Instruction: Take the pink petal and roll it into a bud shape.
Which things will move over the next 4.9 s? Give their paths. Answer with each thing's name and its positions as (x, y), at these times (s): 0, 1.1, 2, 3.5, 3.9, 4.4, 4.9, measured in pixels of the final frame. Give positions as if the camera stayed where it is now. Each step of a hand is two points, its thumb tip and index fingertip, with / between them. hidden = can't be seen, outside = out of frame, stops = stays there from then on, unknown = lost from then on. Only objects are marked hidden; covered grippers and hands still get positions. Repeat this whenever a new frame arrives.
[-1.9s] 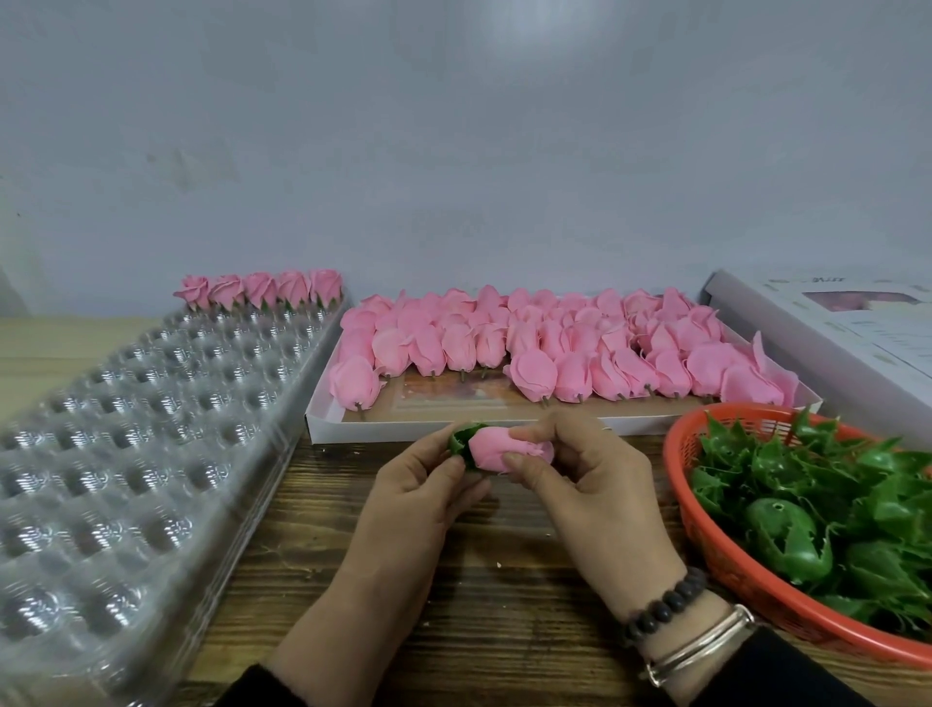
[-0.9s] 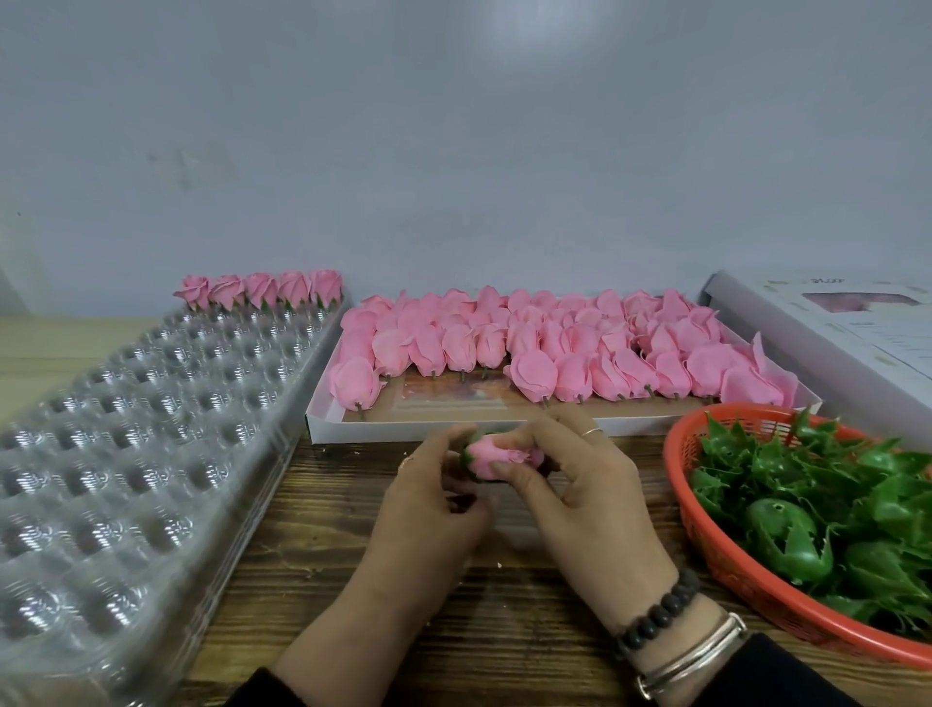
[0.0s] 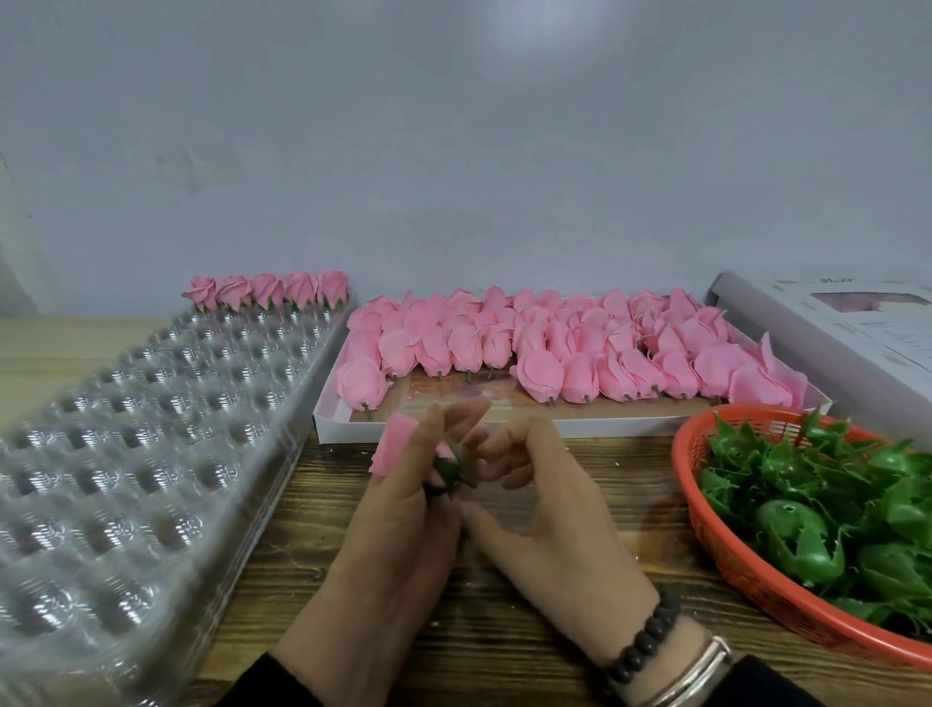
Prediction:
pink rose with green base: (412, 452) (443, 457) (477, 470) (512, 497) (523, 494) (502, 481) (522, 508)
left hand: (446, 410)/(481, 417) (487, 433)/(515, 449) (512, 483)/(499, 409) (567, 525)/(562, 514) (553, 498)/(580, 495) (552, 492)/(551, 502) (536, 543)/(550, 498)
right hand: (451, 507)/(473, 460) (442, 511)/(459, 479) (465, 496)/(450, 419) (536, 414)/(483, 414) (456, 485)/(435, 469) (466, 502)/(454, 421) (454, 497)/(419, 490)

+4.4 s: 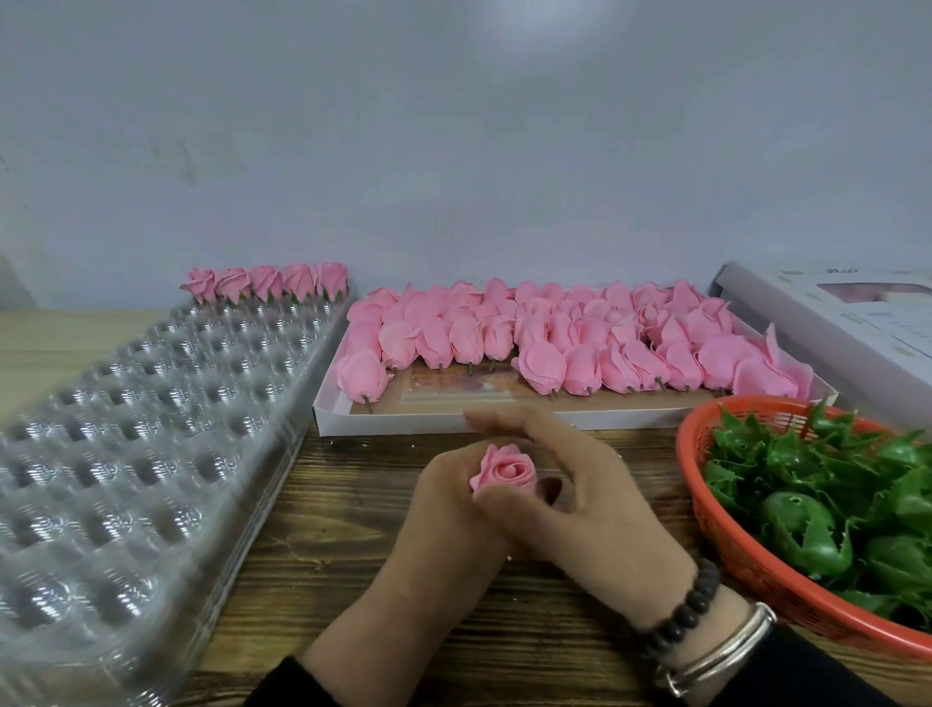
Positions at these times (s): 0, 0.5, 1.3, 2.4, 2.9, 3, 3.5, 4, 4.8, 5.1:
pink rose with green base: (504, 472) (524, 500) (531, 487) hidden (497, 473) (522, 474) (521, 490) hidden hidden (517, 476)
left hand: (554, 484)/(554, 494) (538, 535)/(552, 490) (537, 483)/(566, 456) (567, 518)/(592, 451) (532, 473)/(544, 482) (528, 474)/(558, 481) (556, 494)/(582, 482) (559, 479)/(584, 477) (547, 498)/(566, 470) (567, 504)/(580, 497)
right hand: (467, 494)/(455, 412) (455, 488)/(419, 482) (464, 455)/(431, 457) (458, 468)/(425, 474) (452, 512)/(455, 394) (458, 464)/(440, 399) (455, 490)/(419, 441) (482, 431)/(442, 436) (476, 456)/(436, 460) (465, 502)/(447, 447)

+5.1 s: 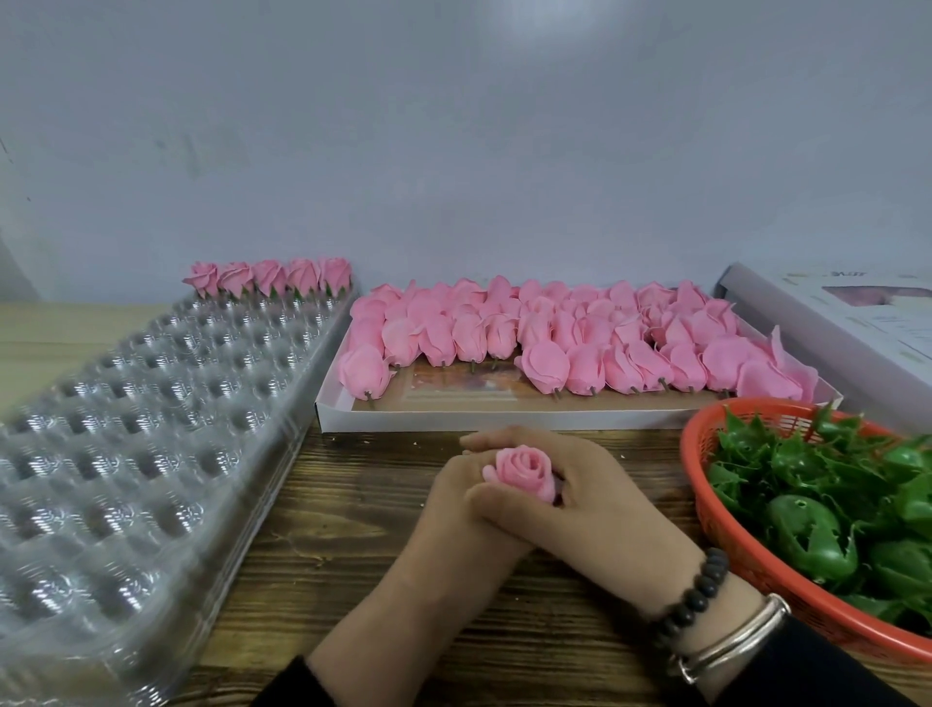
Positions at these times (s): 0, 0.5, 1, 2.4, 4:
pink rose with green base: (521, 475) (541, 485) (508, 474) (501, 468) (503, 449)
left hand: (571, 504)/(585, 498) (550, 487)/(577, 462) (557, 497)/(574, 509) (520, 520)/(513, 392) (508, 469)/(521, 434)
right hand: (470, 501)/(451, 445) (478, 452)/(442, 457) (456, 507)/(449, 416) (485, 489)/(469, 462) (484, 458)/(499, 417)

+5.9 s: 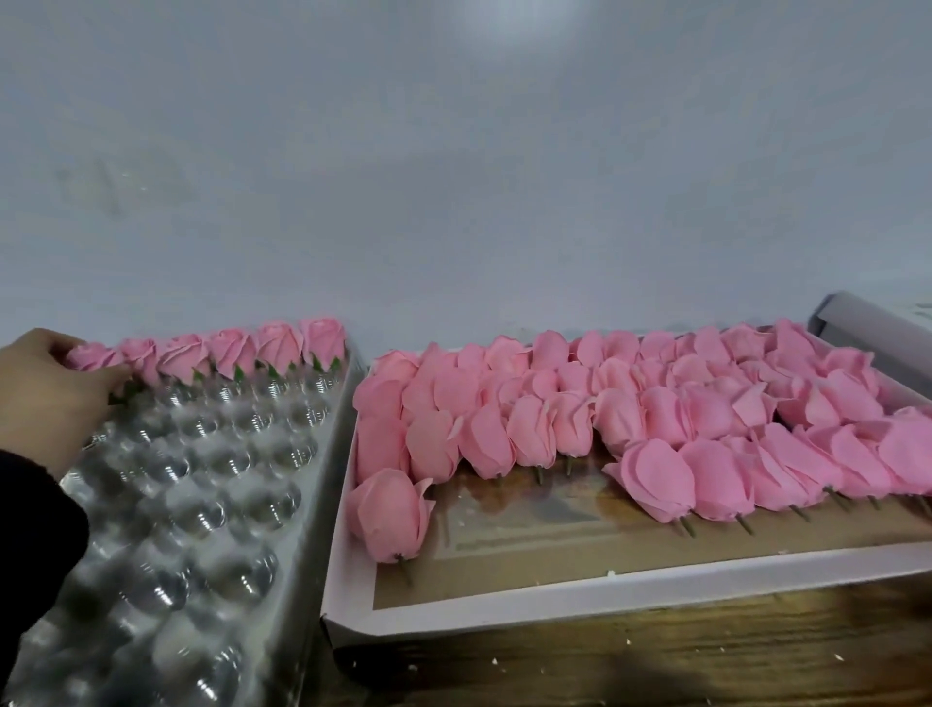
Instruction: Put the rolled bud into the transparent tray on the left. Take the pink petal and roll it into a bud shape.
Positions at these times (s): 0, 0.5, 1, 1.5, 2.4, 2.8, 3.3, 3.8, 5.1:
pink petal rosebud: (389, 515) (389, 515) (389, 515) (389, 515) (378, 447) (499, 518) outside outside outside

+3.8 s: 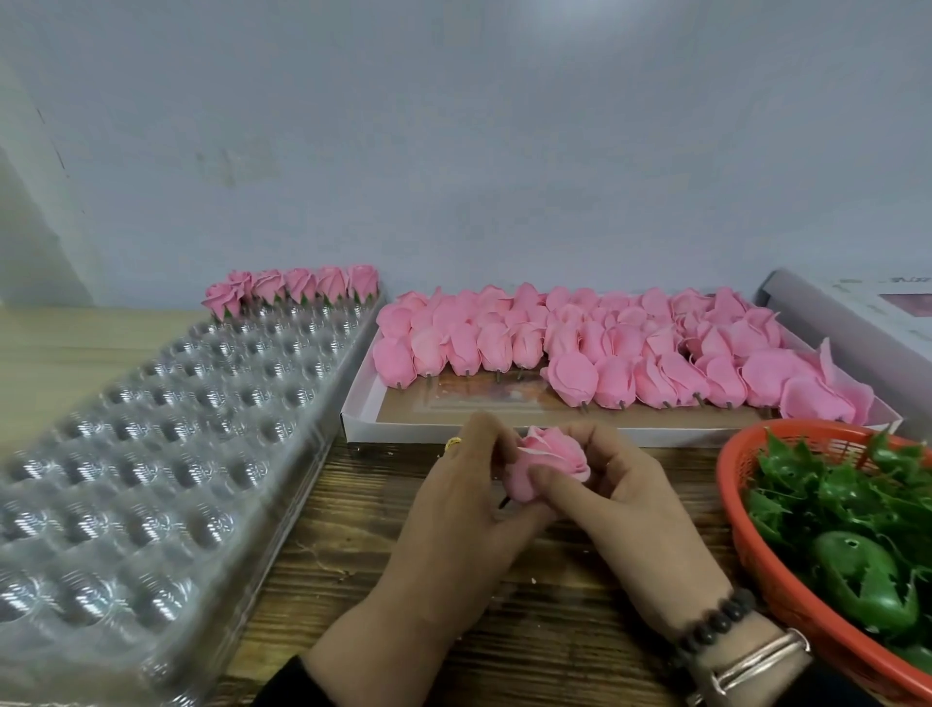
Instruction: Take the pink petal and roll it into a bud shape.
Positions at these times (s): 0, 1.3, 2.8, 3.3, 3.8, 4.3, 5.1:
pink petal rosebud: (545, 462) (478, 453) (495, 482) (511, 502) (517, 502) (499, 469) (477, 493)
left hand: (565, 498)/(527, 465) (565, 453)/(563, 435) (531, 527)/(501, 384) (543, 550)/(505, 378) (544, 520)/(549, 501) (538, 483)/(534, 503) (497, 425)/(494, 487)
right hand: (521, 474)/(524, 451) (485, 513)/(485, 463) (490, 522)/(462, 437) (484, 514)/(479, 491) (489, 497)/(491, 500) (556, 448)/(544, 447) (470, 508)/(467, 518)

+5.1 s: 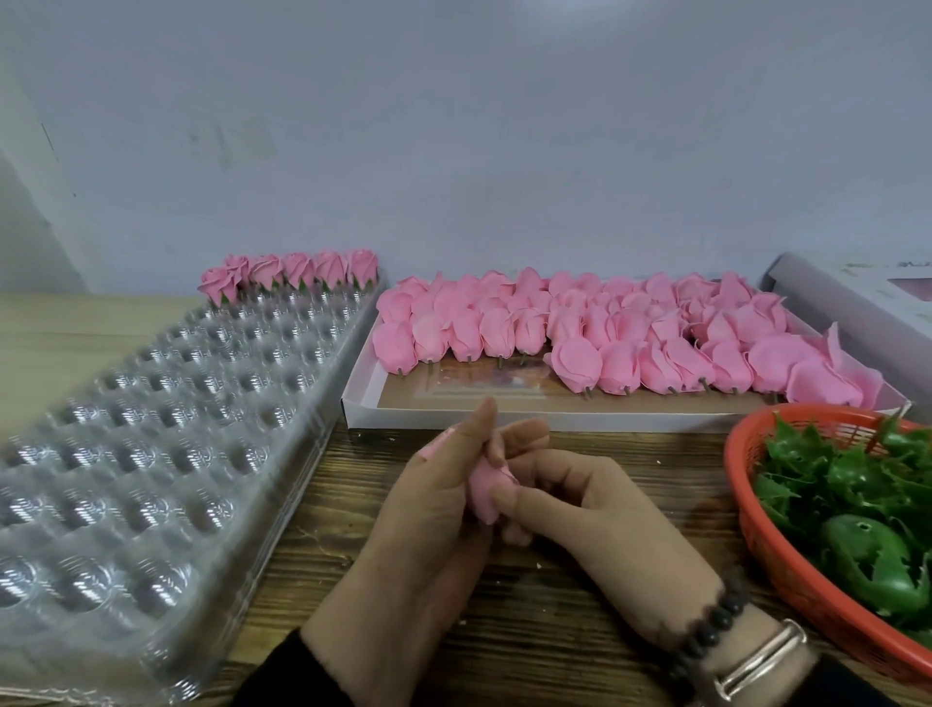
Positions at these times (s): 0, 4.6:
green plastic calyx: (869, 561) (573, 413)
left hand: (503, 408)/(500, 470) (606, 407)/(611, 377)
right hand: (475, 492)/(472, 502) (575, 426)/(588, 423)

